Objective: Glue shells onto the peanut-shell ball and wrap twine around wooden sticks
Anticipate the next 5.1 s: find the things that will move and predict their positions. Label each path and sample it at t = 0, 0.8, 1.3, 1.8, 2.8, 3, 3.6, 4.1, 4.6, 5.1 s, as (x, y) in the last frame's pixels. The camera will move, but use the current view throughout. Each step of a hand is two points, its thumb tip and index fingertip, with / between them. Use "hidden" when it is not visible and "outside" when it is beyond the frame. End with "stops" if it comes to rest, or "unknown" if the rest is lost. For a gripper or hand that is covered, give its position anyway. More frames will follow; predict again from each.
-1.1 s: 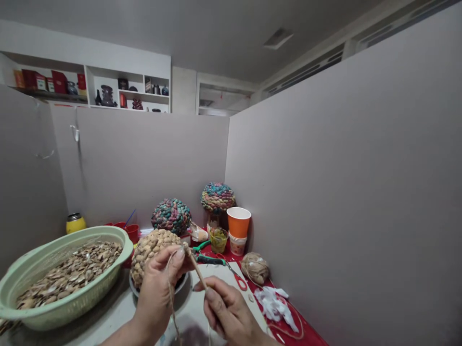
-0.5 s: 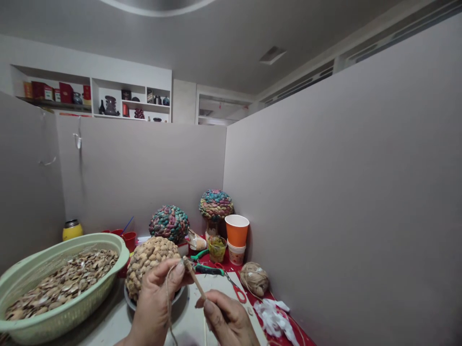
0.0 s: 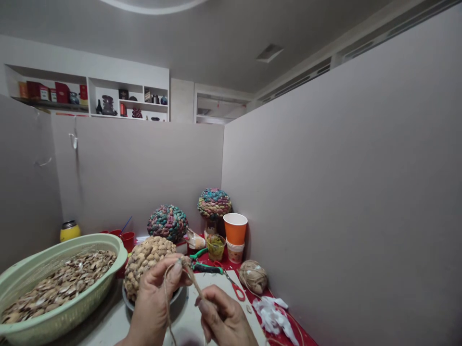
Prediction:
wooden stick with twine-wrapped tip: (199, 290) (201, 296) (202, 293) (202, 295) (202, 294) (203, 294) (222, 294) (214, 292) (212, 297) (228, 323)
strand of jute twine: (167, 302) (169, 300) (171, 302) (173, 303) (176, 301) (179, 305) (205, 337) (200, 325) (203, 315) (208, 319)
left hand: (179, 265)/(184, 259) (185, 265)/(187, 268) (186, 269)/(188, 272) (189, 272)/(191, 278) (188, 270)/(189, 273) (191, 275)/(193, 279) (209, 288)/(210, 288) (205, 284)/(204, 266) (207, 288)/(202, 286) (210, 292)/(209, 303)
right hand: (200, 299)/(196, 310) (200, 305)/(194, 306) (205, 298)/(198, 317) (201, 303)/(200, 312) (200, 300)/(195, 300) (203, 298)/(204, 286) (214, 280)/(209, 276) (211, 293)/(202, 282) (208, 292)/(210, 280) (213, 289)/(213, 283)

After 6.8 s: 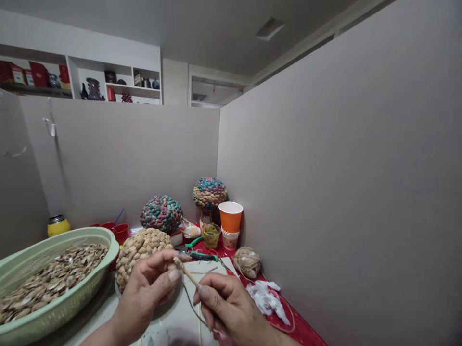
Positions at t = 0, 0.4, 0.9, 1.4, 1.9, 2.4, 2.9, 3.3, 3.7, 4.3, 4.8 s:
strand of jute twine: (188, 296) (187, 298) (189, 301) (187, 290) (186, 289) (188, 298) (185, 284) (184, 285) (186, 292) (184, 283) (184, 287)
left hand: (177, 270)/(186, 258) (177, 271)/(186, 262) (181, 272)/(187, 267) (176, 264)/(178, 265) (175, 265)/(175, 271) (177, 266)/(180, 266) (175, 261)/(173, 265) (172, 262)/(173, 269) (174, 262)/(174, 270) (170, 259)/(171, 264) (171, 260)/(172, 271)
right hand: (199, 284)/(195, 304) (200, 284)/(196, 311) (200, 285)/(199, 322) (194, 288)/(201, 302) (199, 285)/(194, 309) (203, 286)/(202, 323) (192, 286)/(202, 296) (195, 288)/(197, 305) (199, 286)/(196, 319) (195, 287)/(200, 300) (196, 287)/(191, 304)

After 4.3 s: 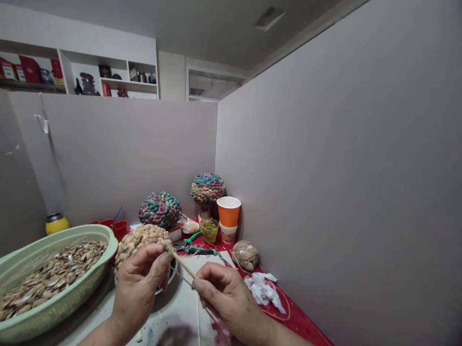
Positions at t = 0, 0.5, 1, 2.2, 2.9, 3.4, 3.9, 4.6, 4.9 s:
right hand: (192, 280)/(198, 293) (194, 280)/(189, 297) (193, 280)/(199, 295) (188, 287)/(198, 296) (197, 280)/(202, 319) (191, 282)/(197, 303) (197, 279)/(196, 309) (196, 280)/(198, 310) (198, 275)/(201, 311)

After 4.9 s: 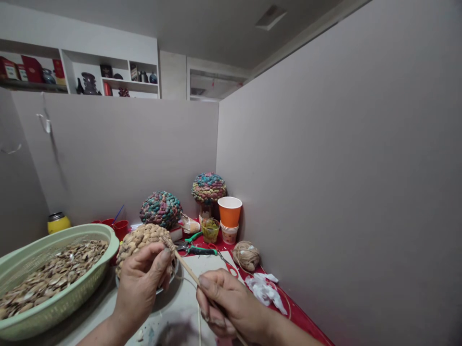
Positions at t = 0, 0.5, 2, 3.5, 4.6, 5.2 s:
left hand: (168, 251)/(170, 257) (167, 250)/(169, 254) (171, 256)/(171, 254) (171, 254)/(172, 267) (168, 253)/(169, 269) (168, 250)/(166, 264)
right hand: (199, 275)/(202, 311) (197, 274)/(200, 300) (194, 280)/(197, 291) (199, 281)/(194, 300) (196, 280)/(196, 304) (191, 286)/(198, 299)

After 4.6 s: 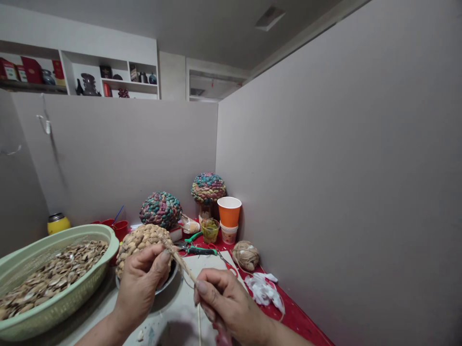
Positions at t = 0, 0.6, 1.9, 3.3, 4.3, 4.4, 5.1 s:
left hand: (167, 253)/(168, 269) (168, 250)/(166, 264) (167, 250)/(172, 249) (167, 238)/(159, 247) (169, 245)/(164, 258) (170, 245)/(165, 256) (165, 247)/(171, 240)
right hand: (196, 280)/(196, 304) (191, 286)/(197, 298) (199, 278)/(202, 316) (187, 285)/(189, 289) (190, 282)/(193, 292) (191, 278)/(194, 294) (197, 278)/(192, 302)

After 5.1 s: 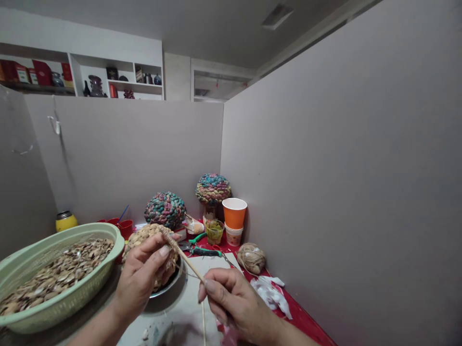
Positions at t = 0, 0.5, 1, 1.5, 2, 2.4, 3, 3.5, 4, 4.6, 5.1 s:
strand of jute twine: (185, 269) (187, 267) (187, 264) (195, 270) (196, 270) (194, 268) (195, 268) (196, 270) (186, 262) (182, 260) (182, 260)
left hand: (172, 247)/(178, 239) (172, 255)/(179, 245) (174, 251)/(177, 262) (173, 250)/(167, 269) (171, 248)/(170, 266) stops
right hand: (204, 279)/(198, 302) (210, 281)/(209, 313) (196, 292)/(205, 306) (203, 288)/(204, 316) (203, 284)/(201, 312) (197, 289)/(205, 301) (202, 286)/(203, 318) (200, 286)/(206, 307) (199, 289)/(205, 301) (204, 283)/(205, 316) (200, 289)/(204, 306)

